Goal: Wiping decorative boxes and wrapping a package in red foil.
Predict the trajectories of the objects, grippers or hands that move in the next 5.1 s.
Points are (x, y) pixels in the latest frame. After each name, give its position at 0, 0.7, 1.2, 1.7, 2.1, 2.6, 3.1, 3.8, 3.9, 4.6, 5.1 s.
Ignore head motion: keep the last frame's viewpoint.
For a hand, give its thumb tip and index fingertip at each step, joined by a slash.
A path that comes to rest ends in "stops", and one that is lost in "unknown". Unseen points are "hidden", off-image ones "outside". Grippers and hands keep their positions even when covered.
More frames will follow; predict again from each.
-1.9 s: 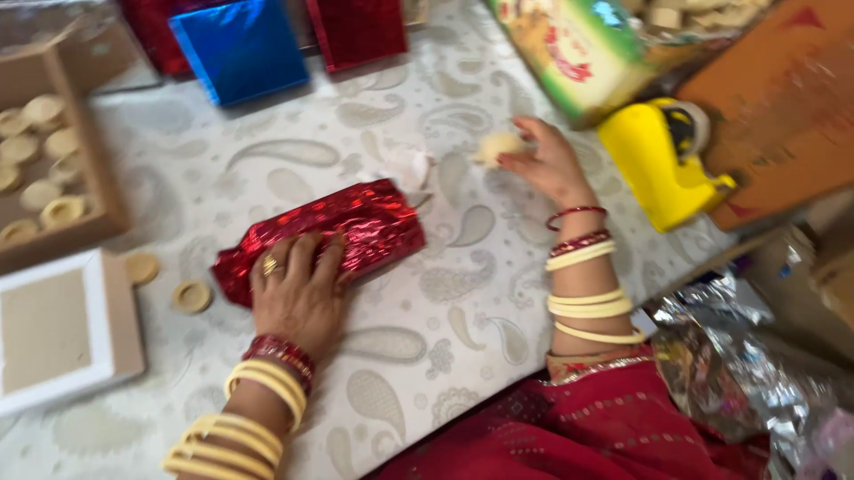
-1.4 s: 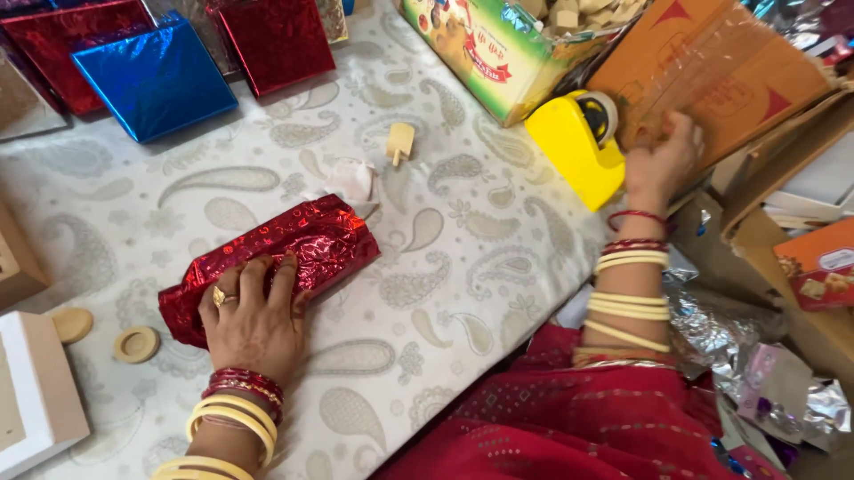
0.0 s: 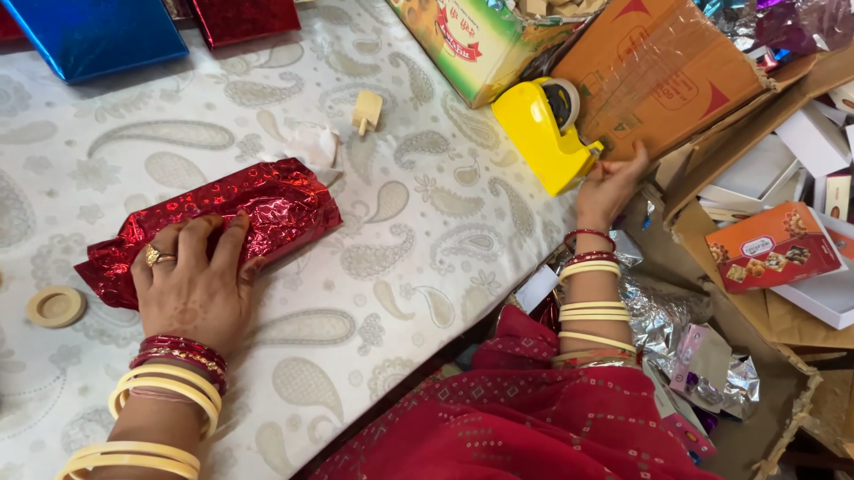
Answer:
red foil-wrapped package: (216, 229) (224, 228) (211, 246) (218, 250) (225, 249) (219, 255) (232, 237) (235, 221) (226, 214) (190, 243) (210, 246)
left hand: (255, 258)/(242, 218) (263, 266)/(212, 193) (250, 265)/(168, 200) (253, 265)/(173, 200) (248, 273)/(173, 200) (247, 272)/(175, 200) (231, 282)/(187, 204) (198, 238)/(143, 243) (192, 234)/(123, 228) (162, 236)/(106, 210) (200, 248)/(145, 220)
right hand: (595, 167)/(636, 140) (595, 175)/(606, 166) (273, 225)/(189, 167) (240, 220)/(139, 170) (244, 215)/(154, 139) (243, 171)/(219, 145) (259, 197)/(262, 183) (237, 208)/(244, 166) (236, 204)/(235, 157) (213, 223)/(169, 157) (269, 194)/(236, 204)

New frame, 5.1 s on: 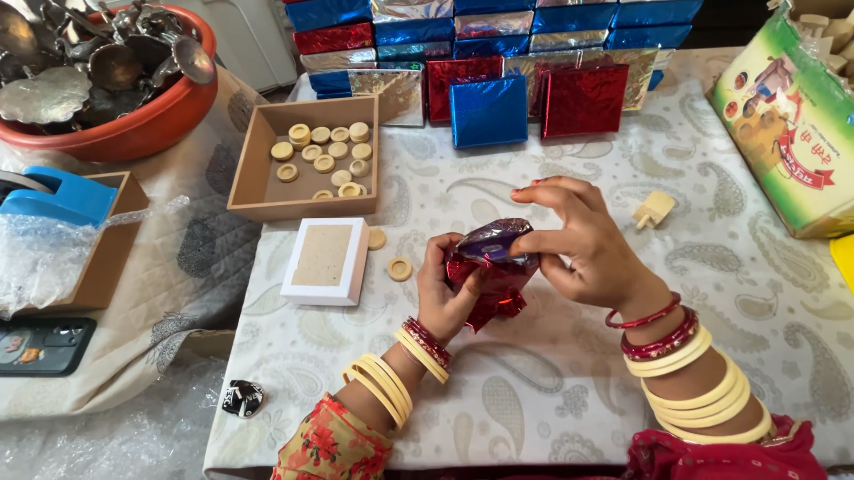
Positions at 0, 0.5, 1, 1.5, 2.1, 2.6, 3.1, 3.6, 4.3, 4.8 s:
left hand: (484, 268)/(464, 240) (487, 272)/(465, 237) (489, 275)/(468, 241) (433, 252)/(435, 245) (466, 262)/(478, 238) (478, 279)/(489, 253) (485, 280)/(491, 256) (484, 272)/(486, 253) (470, 264)/(469, 237) (467, 265)/(465, 234)
right hand: (543, 251)/(521, 249) (553, 251)/(570, 188) (506, 258)/(518, 183) (504, 264)/(511, 187) (501, 253)/(500, 198) (510, 247)/(502, 234) (490, 249)/(498, 235) (488, 247)/(493, 235) (532, 262)/(511, 238) (533, 278)/(521, 218)

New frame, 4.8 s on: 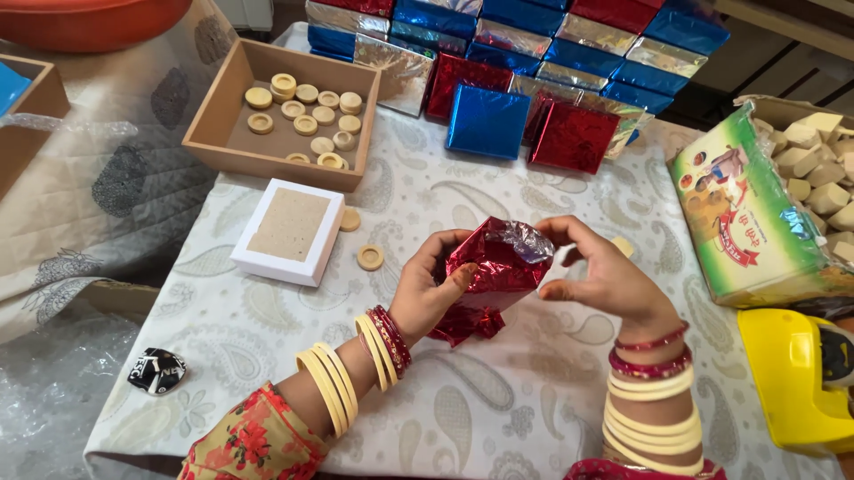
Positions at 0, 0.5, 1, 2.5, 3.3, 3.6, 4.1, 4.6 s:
red foil-wrapped package: (491, 275) (493, 277) (484, 278) (485, 290) stops
left hand: (473, 268)/(474, 236) (477, 273)/(477, 240) (473, 273)/(475, 240) (473, 293)/(494, 274) (475, 275)/(449, 233) (485, 284)/(479, 256) (470, 281)/(478, 263) (472, 282)/(481, 268)
right hand: (539, 293)/(533, 233) (554, 238)/(562, 225) (528, 274)/(505, 246) (524, 284)/(522, 275) (515, 279)/(517, 274) (516, 277)/(516, 274) (495, 278)/(503, 253) (505, 280)/(505, 274)

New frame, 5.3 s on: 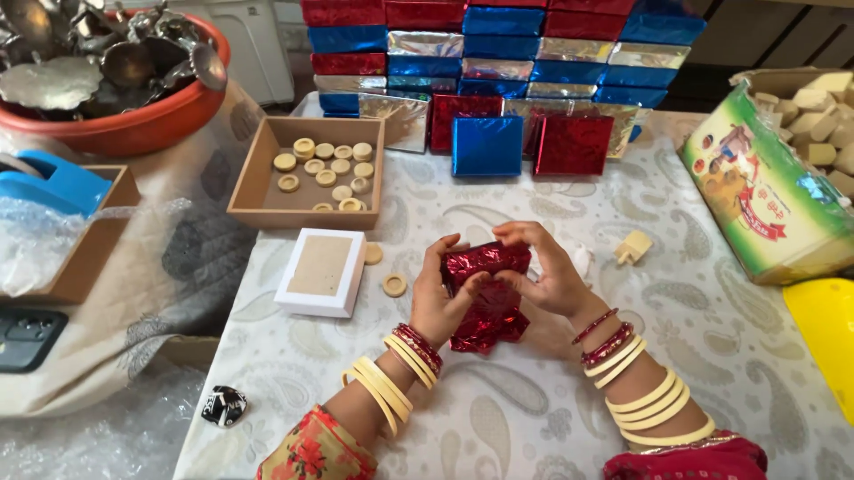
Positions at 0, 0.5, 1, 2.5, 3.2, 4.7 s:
red foil-wrapped package: (487, 292) (486, 281) (471, 282) (467, 284) (477, 272) (471, 273)
left hand: (484, 277)/(457, 238) (479, 266)/(453, 236) (457, 273)/(442, 254) (454, 278)/(439, 255) (478, 269)/(451, 245) (445, 259)/(439, 248)
right hand: (497, 278)/(506, 235) (803, 255)/outside outside outside (494, 269)/(507, 249) (493, 304)/(498, 256)

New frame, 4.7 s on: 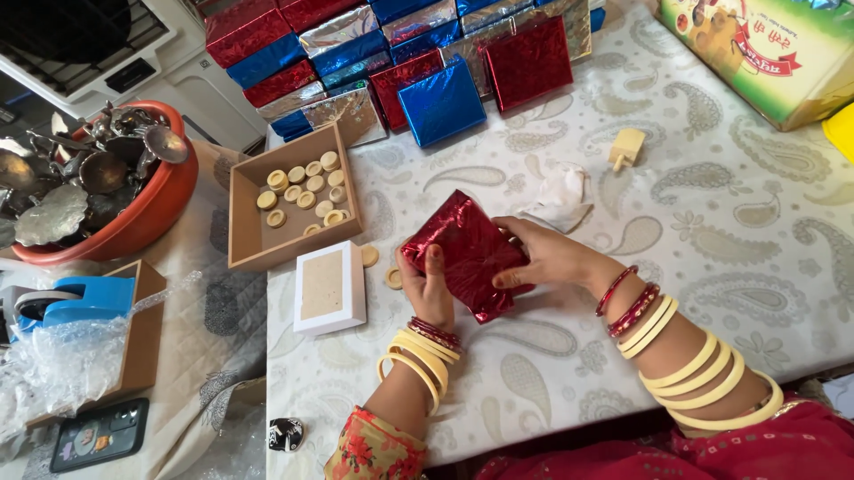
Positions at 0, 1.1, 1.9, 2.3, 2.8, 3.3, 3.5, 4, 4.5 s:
red foil-wrapped package: (464, 253) (482, 243) (494, 272) (502, 276) (499, 274) (498, 277) (494, 277) (478, 264) (470, 272)
left hand: (432, 250)/(427, 239) (480, 267)/(452, 240) (498, 281)/(472, 252) (499, 282)/(472, 257) (488, 284)/(469, 262) (486, 280)/(473, 268) (483, 278)/(468, 265) (465, 268)/(452, 257) (471, 283)/(449, 264)
right hand: (495, 279)/(489, 225) (540, 251)/(550, 148) (531, 235)/(528, 226) (544, 249)/(524, 197) (505, 274)/(492, 224) (504, 264)/(490, 234) (505, 258)/(492, 226) (530, 225)/(518, 212) (492, 257)/(501, 247)

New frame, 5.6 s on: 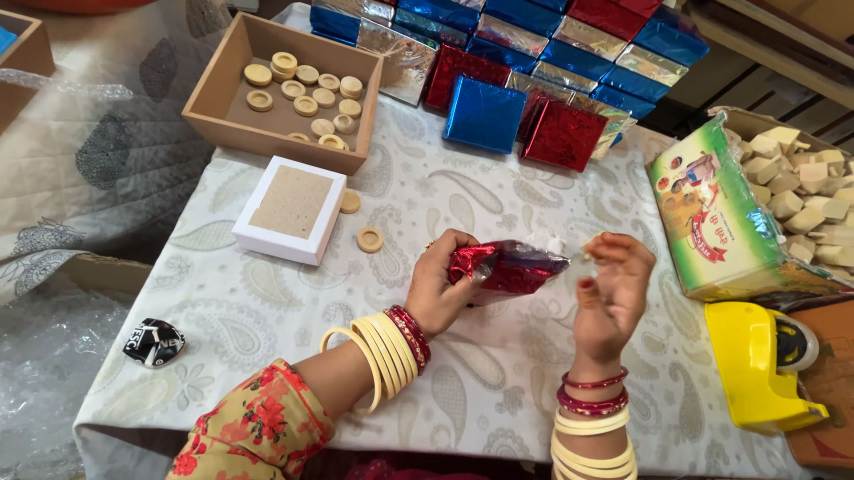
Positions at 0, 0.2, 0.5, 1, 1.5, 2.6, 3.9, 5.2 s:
left hand: (481, 273)/(473, 249) (484, 275)/(476, 250) (485, 269)/(471, 253) (495, 272)/(503, 225) (524, 225)/(530, 213) (503, 261)/(496, 243) (508, 251)/(503, 238) (492, 243)/(509, 234)
right hand: (583, 271)/(596, 252) (561, 264)/(545, 240) (518, 283)/(506, 249) (503, 281)/(500, 256) (497, 276)/(490, 249) (516, 277)/(499, 246) (522, 265)/(529, 252) (533, 259)/(541, 253)

